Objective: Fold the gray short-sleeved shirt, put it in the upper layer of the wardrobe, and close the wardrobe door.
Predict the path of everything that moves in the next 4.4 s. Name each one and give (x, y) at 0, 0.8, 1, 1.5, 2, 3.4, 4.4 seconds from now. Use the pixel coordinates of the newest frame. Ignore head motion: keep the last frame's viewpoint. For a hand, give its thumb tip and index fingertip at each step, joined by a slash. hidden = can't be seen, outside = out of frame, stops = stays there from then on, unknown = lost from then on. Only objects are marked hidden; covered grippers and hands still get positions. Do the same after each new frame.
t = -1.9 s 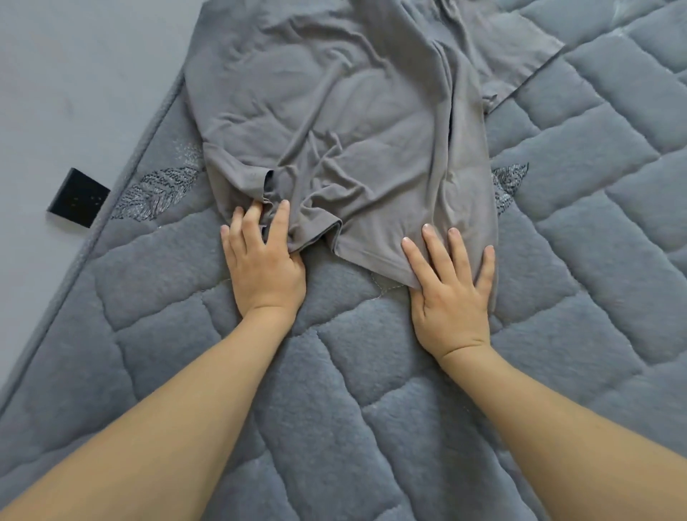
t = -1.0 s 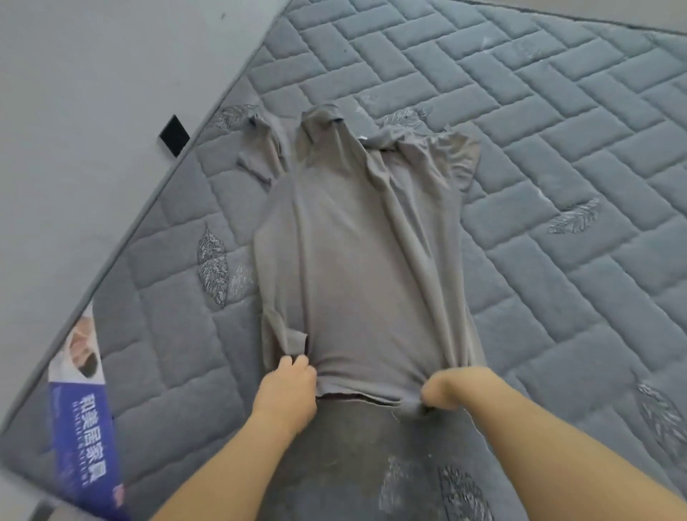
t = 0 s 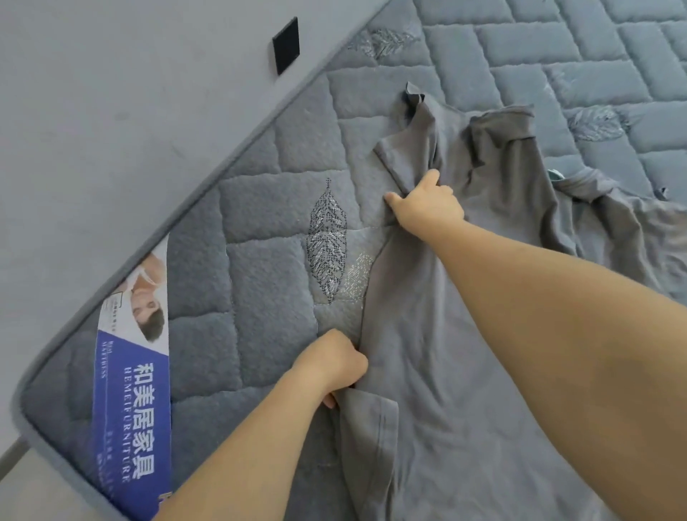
gray short-sleeved shirt: (483, 333) (494, 338) (485, 340) (506, 326) (528, 325) (516, 301) (531, 314)
left hand: (346, 368)/(354, 380) (272, 472)/(267, 474) (313, 345)/(303, 329) (522, 232)/(530, 185) (525, 222)/(518, 191) (521, 161)/(501, 127) (496, 174)/(508, 162)
right hand: (390, 191)/(428, 184) (393, 236)/(390, 233) (464, 227)/(458, 216) (667, 246)/outside outside (610, 198)/(642, 187) (645, 242)/(633, 233)

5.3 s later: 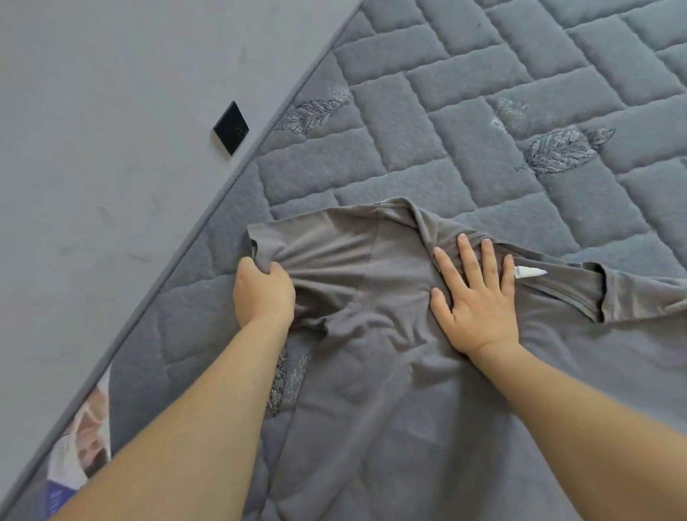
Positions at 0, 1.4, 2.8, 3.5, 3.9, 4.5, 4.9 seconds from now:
gray short-sleeved shirt: (451, 408) (476, 437) (536, 479) (464, 485) outside (508, 452) (486, 423)
left hand: (267, 266)/(259, 272) outside (600, 394)/(587, 406) outside outside (351, 335)/(313, 334) (343, 296)/(311, 296)
right hand: (435, 290)/(440, 251) outside outside outside outside outside (682, 405)/outside

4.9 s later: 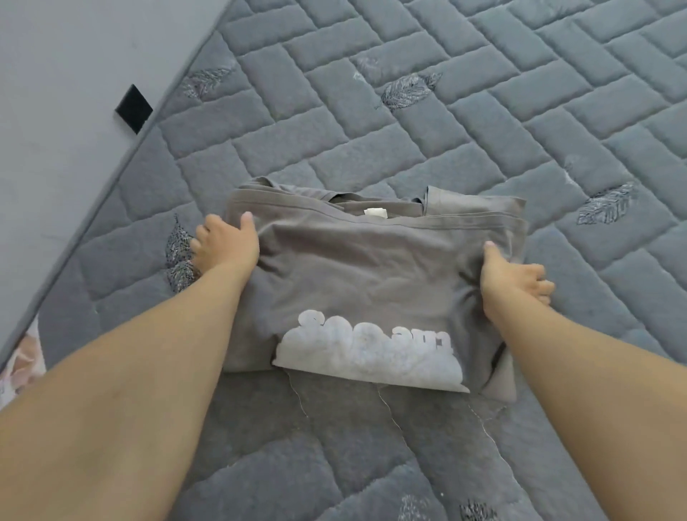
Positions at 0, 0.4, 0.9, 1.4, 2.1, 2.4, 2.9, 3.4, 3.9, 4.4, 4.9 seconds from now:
gray short-sleeved shirt: (370, 292) (375, 294) (381, 261) (371, 270) (374, 278) (377, 282) (359, 286) (46, 221) (317, 420) (438, 431) (404, 391)
left hand: (243, 214)/(220, 224) (236, 197)/(234, 206) (215, 167)/(213, 175) (228, 333)/(208, 337) (224, 316)/(197, 320) (240, 293)/(219, 306) (238, 295)/(230, 307) outside outside (375, 469)/(370, 467) (311, 395)/(298, 390)
right hand: (492, 246)/(528, 275) (506, 236)/(533, 242) (559, 183)/(552, 199) (496, 357)/(509, 361) (500, 345)/(527, 320) (298, 226)/(317, 185) (262, 217)/(269, 210) outside (501, 236)/(505, 221) (478, 321)/(486, 302) (376, 275)/(401, 259)

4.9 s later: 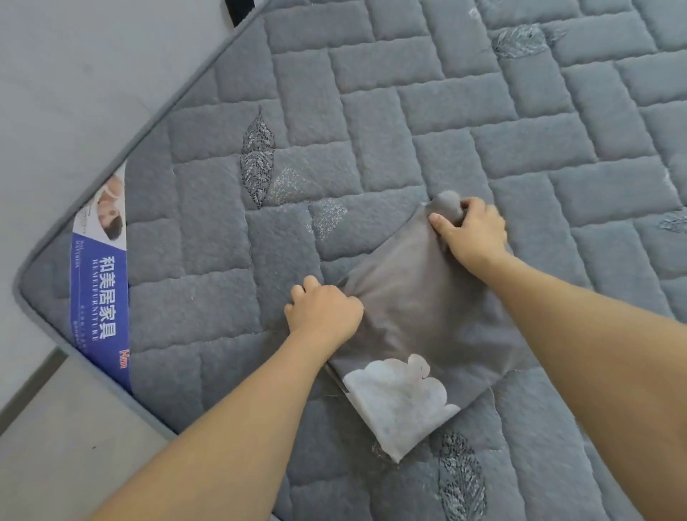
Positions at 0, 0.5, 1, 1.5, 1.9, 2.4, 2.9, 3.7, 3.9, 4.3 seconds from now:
gray short-sleeved shirt: (424, 328) (408, 326) outside hidden hidden hidden hidden hidden hidden hidden
left hand: (339, 301)/(327, 298) (317, 315)/(321, 316) unknown
right hand: (432, 216)/(460, 210) (388, 220)/(404, 229) unknown

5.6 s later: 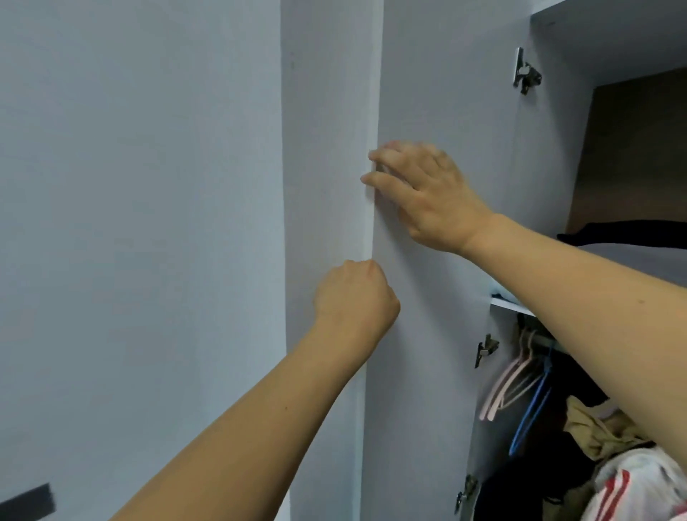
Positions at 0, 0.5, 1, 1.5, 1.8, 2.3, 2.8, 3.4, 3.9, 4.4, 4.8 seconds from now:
plain white wardrobe door: (435, 279) (462, 290) (617, 298) (647, 275) (646, 278) (627, 282) outside stops
left hand: (366, 282)/(364, 294) (426, 294)/(409, 310) outside/(641, 267) outside/(682, 260) outside outside/(684, 263) outside unknown
right hand: (410, 194)/(375, 181) (441, 197)/(435, 185) outside outside outside outside unknown

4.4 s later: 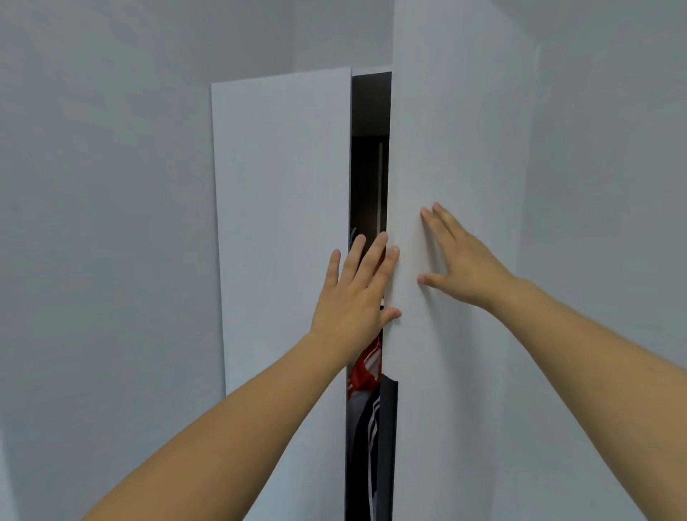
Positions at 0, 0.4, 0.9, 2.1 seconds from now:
white wardrobe door with black handle: (453, 258) (427, 243) (431, 244) (425, 247)
left hand: (400, 310)/(390, 244) (350, 282)/(344, 227) (349, 272)/(344, 227) (345, 264)/(339, 226)
right hand: (417, 277)/(426, 207) (375, 267)/(383, 213) (373, 261)/(381, 220) (367, 261)/(379, 227)

